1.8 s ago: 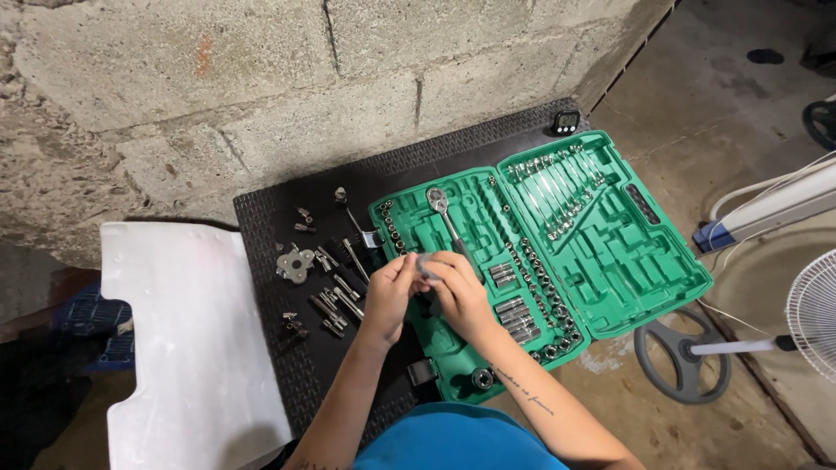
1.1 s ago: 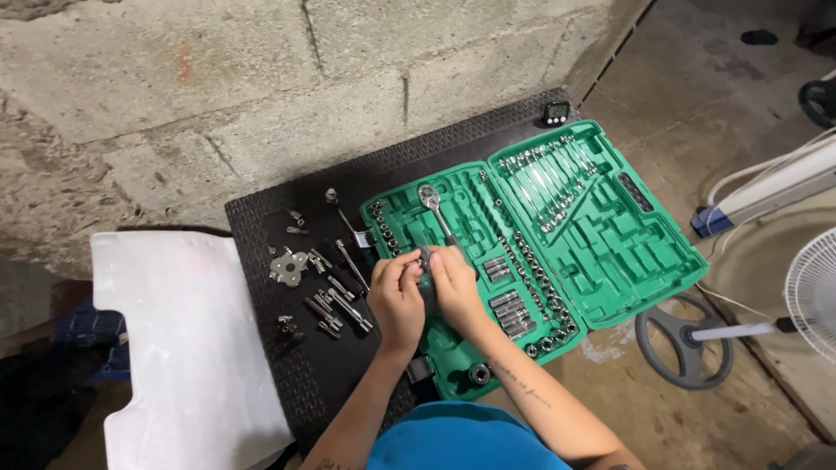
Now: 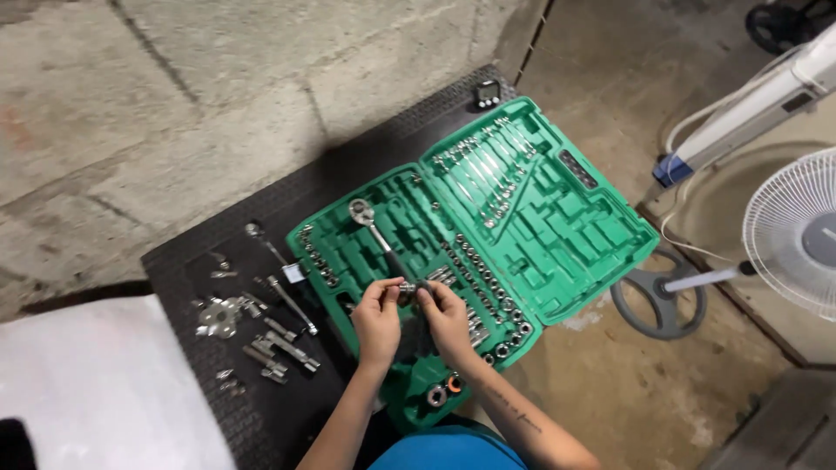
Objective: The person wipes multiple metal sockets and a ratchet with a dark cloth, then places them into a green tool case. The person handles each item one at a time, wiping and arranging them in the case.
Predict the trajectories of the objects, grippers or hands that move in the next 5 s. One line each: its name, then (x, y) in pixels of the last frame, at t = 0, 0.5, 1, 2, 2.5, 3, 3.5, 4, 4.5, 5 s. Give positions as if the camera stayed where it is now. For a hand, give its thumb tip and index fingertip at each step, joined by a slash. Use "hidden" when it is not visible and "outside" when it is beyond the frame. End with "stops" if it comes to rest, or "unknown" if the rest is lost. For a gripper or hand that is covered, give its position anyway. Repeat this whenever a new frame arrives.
dark grey cloth: (413, 326) (452, 327) (459, 321) (329, 345) (307, 372) (303, 361) (330, 361) (324, 312) (339, 327) (332, 340)
small metal socket: (406, 287) (440, 233) (441, 242) (424, 231) stops
small metal socket: hidden hidden hidden hidden (235, 375) (261, 340) (316, 314) (326, 299) (331, 298) (310, 300)
left hand: (393, 286)/(398, 282) (429, 238)/(433, 231) (432, 245)/(435, 233) (261, 337)/(259, 327) (245, 376)/(235, 368) (256, 341)/(255, 333) (312, 320)/(317, 301) (330, 307)/(311, 287) (322, 299)/(313, 279) (314, 305)/(274, 282)
right hand: (421, 293)/(415, 291) (488, 269)/(478, 273) (496, 266)/(485, 270) (320, 324)/(307, 321) (274, 346)/(265, 356) (297, 330)/(284, 333) (321, 320)/(315, 329) (332, 325)/(319, 309) (348, 310)/(333, 302) (348, 297)/(328, 288)

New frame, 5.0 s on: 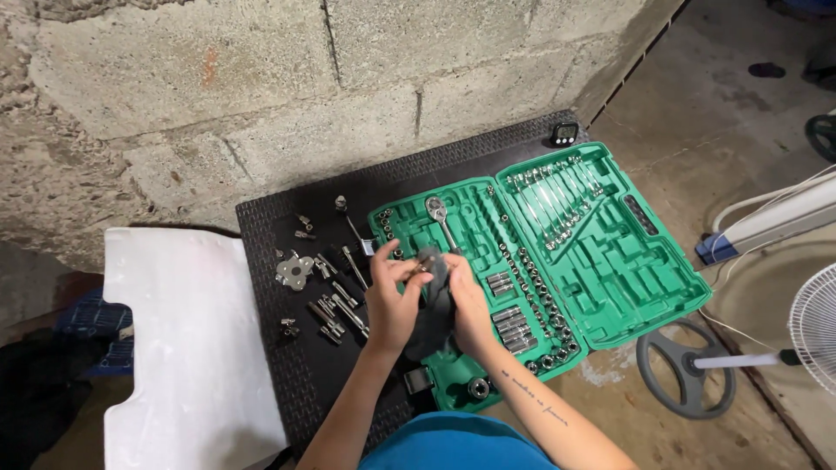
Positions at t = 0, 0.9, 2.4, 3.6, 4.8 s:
dark grey cloth: (432, 307) (432, 301) (426, 283) (485, 331) (534, 318)
small metal socket: (423, 266) (415, 267) (404, 269) (489, 298) (506, 248)
left hand: (424, 272)/(397, 243) (410, 271)/(402, 260) (410, 268)/(423, 264) (486, 319)/(483, 283) (504, 252)/(502, 242)
right hand: (458, 271)/(436, 262) (449, 286)/(426, 277) (426, 291)/(424, 271) (506, 284)/(491, 307) (582, 269)/(567, 285)

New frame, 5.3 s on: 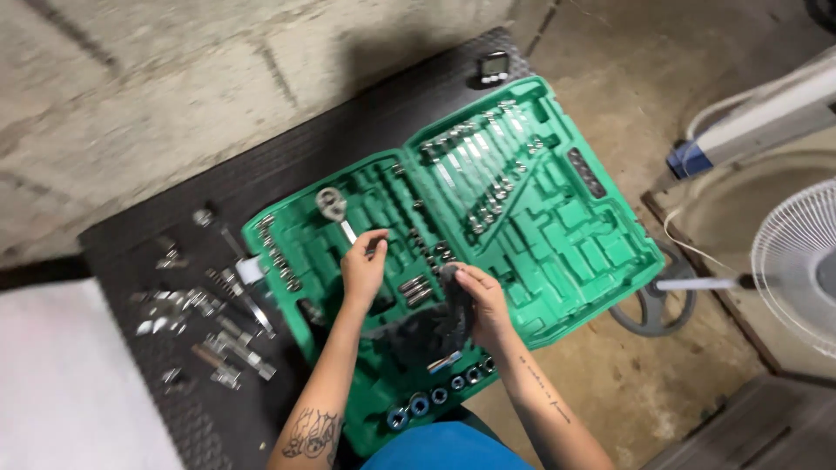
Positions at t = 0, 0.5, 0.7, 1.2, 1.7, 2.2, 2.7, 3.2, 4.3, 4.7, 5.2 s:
dark grey cloth: (431, 326) (279, 367) (236, 380) (257, 373) (231, 376) (280, 387) (283, 384) (278, 360) (304, 359) (355, 345) (391, 331)
small metal socket: hidden hidden hidden (150, 360) (195, 349) (245, 353) (258, 333) (268, 328) (289, 303) (346, 287) (404, 265)
left hand: (383, 242)/(384, 233) (219, 320)/(225, 310) (146, 360)/(147, 353) (168, 366)/(160, 362) (197, 345)/(188, 341) (244, 360)/(239, 355) (269, 344)/(271, 316) (283, 330)/(249, 294) (299, 303)/(309, 291) (351, 288)/(367, 281) (407, 267)/(402, 253)
right hand: (460, 274)/(447, 269) (263, 362)/(251, 334) (213, 367)/(198, 349) (217, 360)/(207, 355) (223, 356)/(207, 333) (281, 338)/(263, 343) (291, 323)/(274, 323) (268, 346)/(266, 329) (317, 339)/(301, 323) (376, 316)/(367, 298) (430, 288)/(417, 279)

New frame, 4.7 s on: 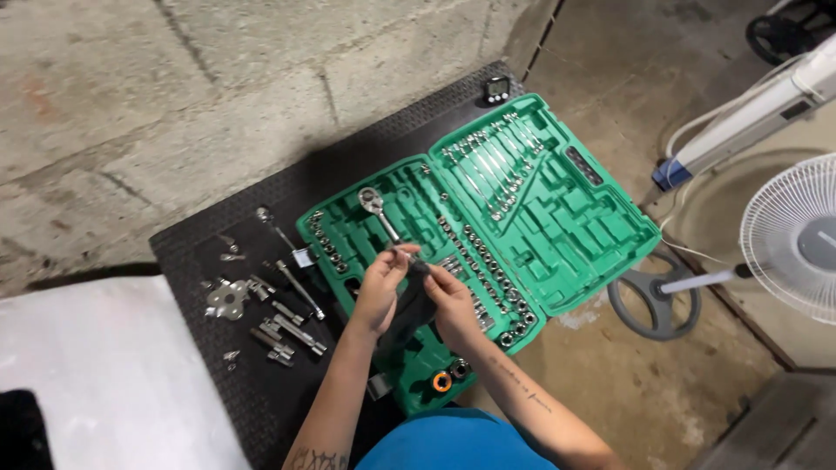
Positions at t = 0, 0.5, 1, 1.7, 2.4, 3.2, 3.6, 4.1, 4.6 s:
dark grey cloth: (410, 307) (434, 305) (445, 300) (438, 293) (308, 339) (334, 343) (340, 358) (330, 361) (316, 362)
small metal socket: (400, 256) (440, 245) (432, 215) (419, 211) stops
small metal socket: hidden hidden hidden hidden hidden (209, 365) (209, 365) (221, 362) (275, 328)
left hand: (405, 254)/(416, 251) (442, 247)/(437, 236) (425, 221)/(429, 212) (424, 234)/(426, 230) (282, 321)/(283, 327) (237, 364)/(233, 361) (233, 367)/(214, 360) (238, 360)/(220, 360) (278, 326)/(283, 319)
right hand: (427, 280)/(416, 267) (464, 264)/(451, 259) (479, 262)/(465, 258) (463, 261)/(450, 253) (313, 345)/(305, 328) (340, 302)/(333, 295) (337, 322)/(326, 320) (326, 337)/(315, 333) (315, 345)/(305, 333)

